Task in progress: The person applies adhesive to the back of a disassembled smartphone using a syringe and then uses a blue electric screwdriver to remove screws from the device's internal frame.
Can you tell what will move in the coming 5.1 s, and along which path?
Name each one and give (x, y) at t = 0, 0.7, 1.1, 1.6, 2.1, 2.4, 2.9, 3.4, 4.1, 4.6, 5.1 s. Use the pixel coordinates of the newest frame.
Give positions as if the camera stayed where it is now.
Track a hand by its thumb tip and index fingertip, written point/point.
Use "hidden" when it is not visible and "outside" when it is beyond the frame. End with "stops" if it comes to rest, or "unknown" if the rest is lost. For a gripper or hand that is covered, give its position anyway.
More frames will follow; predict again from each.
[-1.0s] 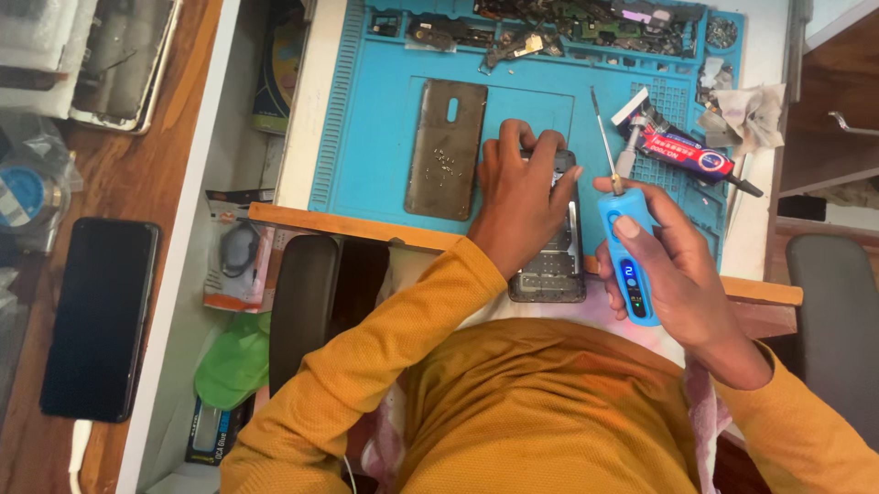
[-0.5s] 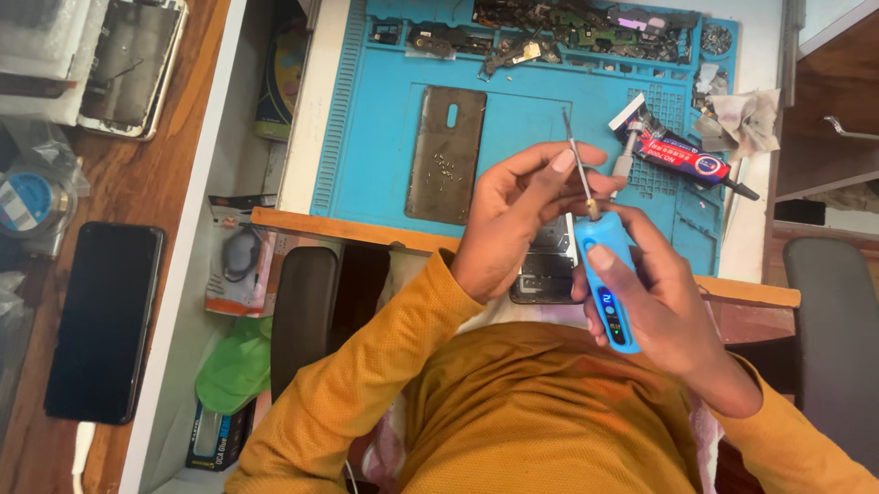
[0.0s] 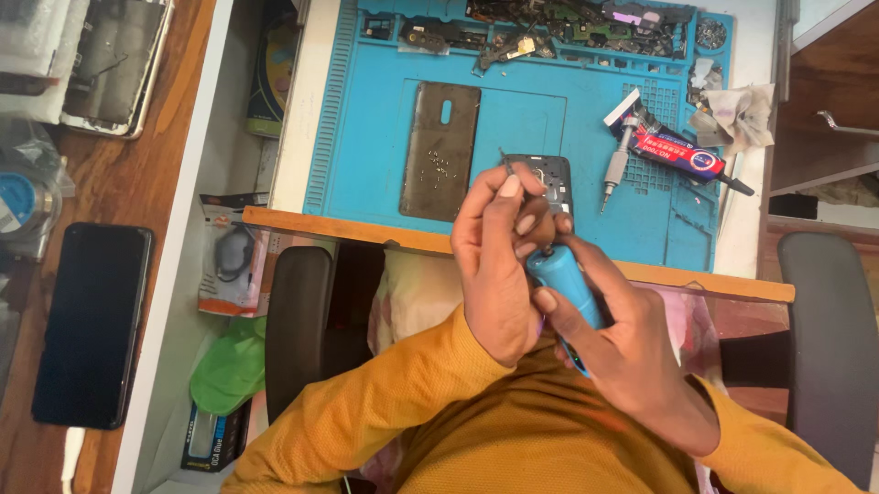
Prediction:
blue electric rotary tool with a thin metal rod: (564, 295) (561, 304) (579, 294) (550, 307) (548, 314) (608, 280) (644, 237) (630, 256) (618, 226) (616, 217) (651, 235)
black smartphone with exposed internal frame: (541, 220) (541, 220) (541, 220) (541, 220) (541, 220) (541, 220) (541, 220) (541, 220) (541, 220) (538, 207) (511, 218)
left hand: (510, 178)/(534, 191) (502, 176)/(534, 184) (528, 189)/(555, 178) (486, 191)/(512, 200) (437, 168)/(466, 172) (420, 126)/(427, 126) (405, 126)/(408, 118) (705, 137)/(734, 102) (536, 142)/(504, 152) (542, 158)/(535, 123) (544, 162)/(523, 129)
right hand: (543, 299)/(552, 237) (538, 303)/(548, 246) (555, 291)/(560, 234) (525, 314)/(548, 253) (522, 321)/(530, 263) (592, 270)/(595, 211) (646, 203)/(636, 166) (630, 210)/(613, 206) (575, 236)/(601, 179) (562, 240)/(595, 156) (628, 254)/(621, 190)

